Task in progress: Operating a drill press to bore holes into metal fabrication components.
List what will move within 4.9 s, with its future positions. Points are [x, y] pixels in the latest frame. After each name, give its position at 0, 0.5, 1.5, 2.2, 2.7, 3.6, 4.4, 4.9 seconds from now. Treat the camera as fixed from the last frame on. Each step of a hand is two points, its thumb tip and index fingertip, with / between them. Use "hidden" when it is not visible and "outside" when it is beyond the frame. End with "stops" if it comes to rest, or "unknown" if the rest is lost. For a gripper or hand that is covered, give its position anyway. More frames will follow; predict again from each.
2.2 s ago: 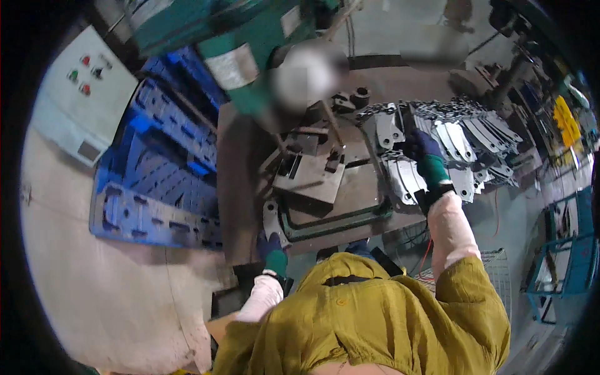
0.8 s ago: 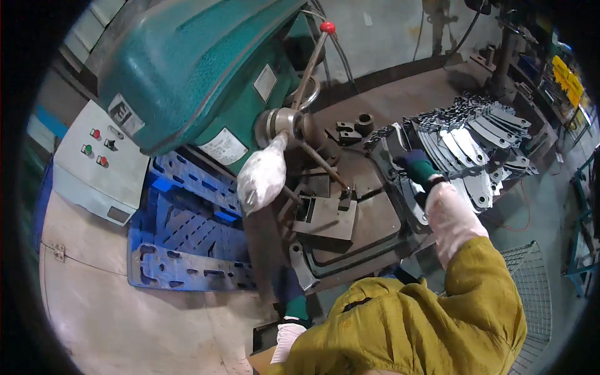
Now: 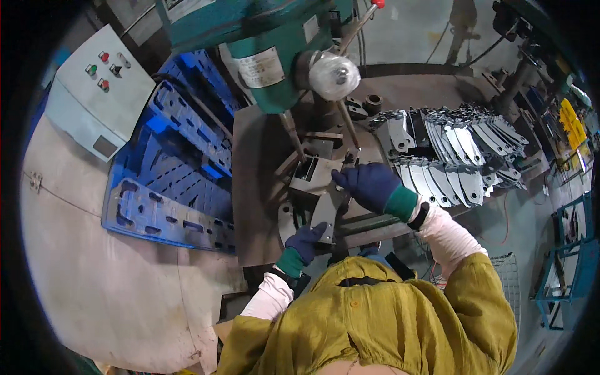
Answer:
three-spoke drill press feed handle: [328, 69] [319, 64] [334, 70] [344, 65] [342, 66] [341, 65] [322, 71] [311, 74]
curved metal plate with holes: [325, 213] [301, 186] [300, 185] [304, 180] [300, 184] [299, 185] [299, 187] [272, 233]
left hand: [323, 238]/[327, 226] [304, 197]/[309, 202] [304, 192]/[305, 193] [309, 192]/[302, 198] [304, 194]/[307, 197] [305, 191]/[309, 201] [297, 191]/[301, 189] [278, 252]/[274, 243]
right hand: [355, 187]/[336, 173] [350, 39]/[290, 65] [323, 153]/[317, 141] [341, 122]/[344, 112] [339, 115]/[343, 103] [350, 87]/[352, 77] [334, 62]/[298, 73] [326, 44]/[283, 68]

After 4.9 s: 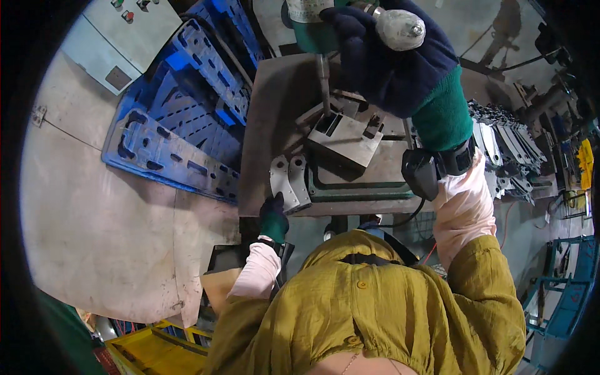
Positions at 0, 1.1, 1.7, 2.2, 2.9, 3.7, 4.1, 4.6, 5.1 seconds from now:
three-spoke drill press feed handle: [373, 17] [375, 28] [375, 28] [375, 28] [375, 28] [380, 13] [374, 18] [383, 30] [386, 30]
curved metal plate with holes: [281, 183] [300, 173] stops
curved metal plate with holes: hidden [425, 106] [425, 105] [441, 109] [349, 172] [320, 137] [319, 138] [321, 137] [323, 137]
left hand: [282, 206]/[280, 195] [308, 207]/[279, 183] [308, 210]/[276, 189] [310, 205]/[280, 183] [325, 185]/[334, 177] [323, 147]/[326, 152] stops
right hand: outside [419, 113]/[424, 113] [414, 121]/[422, 114] [444, 119]/[441, 116] [370, 125]/[359, 119] outside/[341, 3] [381, 62]/[347, 60] [363, 103]/[361, 96] [371, 84]/[378, 77]

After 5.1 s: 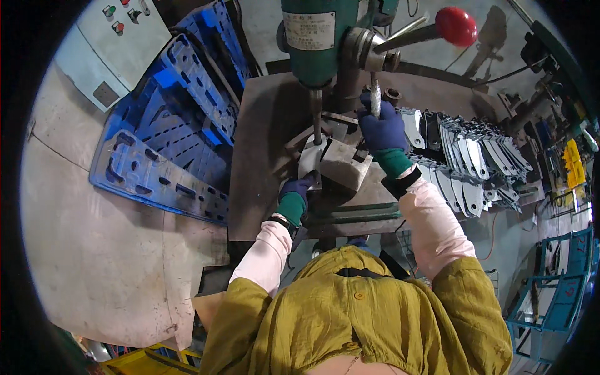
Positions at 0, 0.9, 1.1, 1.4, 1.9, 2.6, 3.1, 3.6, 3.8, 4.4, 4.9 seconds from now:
three-spoke drill press feed handle: [375, 52] [377, 51] [382, 53] [376, 57] [367, 51] [374, 41] [371, 39] [367, 45] [369, 54] stops
curved metal plate with holes: [310, 159] [308, 162] [309, 161] [305, 163] [307, 159] [290, 186] [282, 204] [284, 202] [283, 197] [275, 208] [279, 204]
left hand: [310, 171]/[309, 177] [311, 173]/[311, 177] [313, 172]/[313, 178] [312, 171]/[309, 177] [309, 170]/[310, 177] [283, 199]/[287, 198] [281, 218]/[273, 214] [289, 214]/[271, 209] [295, 207]/[273, 197] [284, 211]/[259, 198] [285, 211]/[259, 198]
right hand: [360, 108]/[367, 101] [369, 100]/[375, 83] [380, 82]/[385, 64] [387, 61]/[387, 50] [355, 117]/[355, 113] [398, 34]/[355, 30] [398, 22]/[357, 27] [410, 43]/[369, 32] [436, 86]/[415, 65] [401, 138]/[410, 136] [395, 137]/[398, 134]

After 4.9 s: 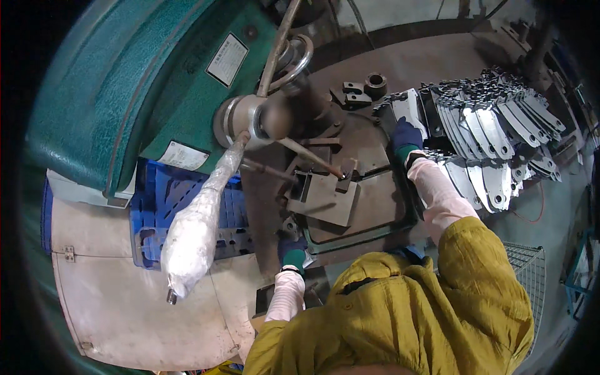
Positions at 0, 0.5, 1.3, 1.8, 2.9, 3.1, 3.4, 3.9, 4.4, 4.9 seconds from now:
three-spoke drill press feed handle: [257, 120] [257, 120] [257, 120] [257, 120] [239, 119] [237, 114] [245, 112] [288, 87] [303, 68] [309, 66]
curved metal plate with holes: [408, 112] [408, 114] [396, 125] [414, 184] [312, 190] [308, 189] [308, 189] [307, 191] [311, 187] [313, 187]
left hand: [304, 239]/[279, 231] [303, 238]/[279, 231] [301, 232]/[284, 226] [321, 242]/[338, 236] [311, 206]/[318, 207] [312, 209]/[312, 204] [308, 203]/[309, 200] [305, 205]/[309, 201] [315, 208]/[310, 210] [310, 203]/[315, 202]
right hand: [398, 129]/[401, 122] [407, 140]/[416, 124] [410, 132]/[408, 125] [452, 191]/[446, 180] [213, 126]/[182, 187] [198, 140]/[189, 174] [201, 145]/[188, 170] [291, 192]/[285, 178] [311, 151]/[313, 133] [314, 134]/[317, 119]

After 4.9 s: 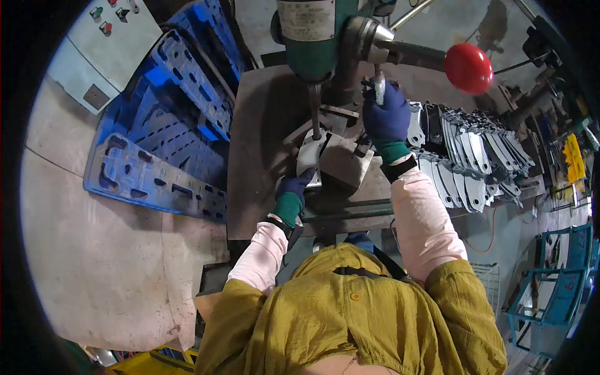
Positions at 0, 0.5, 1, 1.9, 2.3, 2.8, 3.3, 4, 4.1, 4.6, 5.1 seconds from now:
three-spoke drill press feed handle: [379, 43] [384, 42] [384, 42] [386, 33] [378, 45] stops
curved metal plate with holes: [309, 157] [308, 157] [308, 157] [291, 196] [252, 205] [268, 204] [291, 200] [298, 194] stops
curved metal plate with holes: [415, 125] [415, 125] [415, 125] [415, 125] [415, 125] [415, 125] [415, 125] [410, 121] [409, 120] [431, 144] [357, 190]
left hand: [306, 169]/[308, 171] [312, 168]/[309, 173] [311, 164]/[310, 166] [280, 198]/[280, 192] [249, 213]/[244, 211] [260, 222]/[255, 213] [275, 221]/[266, 218] [276, 221]/[256, 217] [273, 221]/[254, 215] [311, 203]/[304, 188] [336, 210]/[340, 205]
right hand: [368, 92]/[376, 82] [378, 73]/[386, 64] [379, 73]/[382, 70] [410, 40]/[360, 35] [397, 97]/[367, 101] [468, 143]/[452, 137] [436, 143]/[427, 140] [403, 139]/[409, 138] [405, 139]/[409, 137] [448, 151]/[442, 152] [398, 157]/[383, 150]

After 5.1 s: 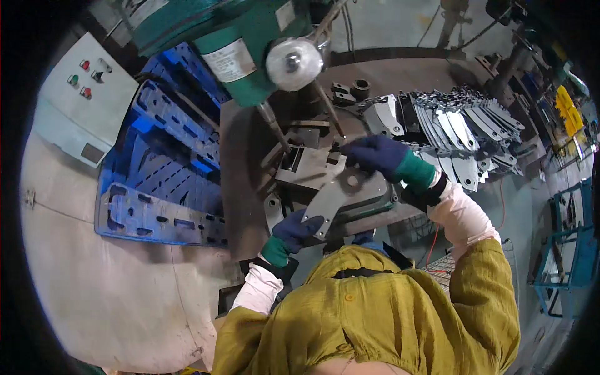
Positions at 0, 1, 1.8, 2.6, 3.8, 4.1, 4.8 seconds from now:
three-spoke drill press feed handle: [305, 58] [305, 55] [325, 49] [331, 47] [304, 52] [299, 46] [305, 44]
curved metal plate with holes: [333, 197] [293, 172] [293, 171] [291, 174] [289, 174] [291, 177] [280, 218]
left hand: [318, 219]/[323, 213] [291, 182]/[294, 185] [298, 192]/[294, 190] [293, 185]/[293, 186] [292, 183]/[293, 183] [286, 185]/[292, 183] [289, 236]/[277, 227]
right hand: [359, 158]/[345, 154] [305, 53]/[265, 74] [322, 114]/[324, 105] [327, 100]/[328, 87] [302, 109]/[273, 115] [303, 29]/[258, 52] [313, 19]/[257, 42]

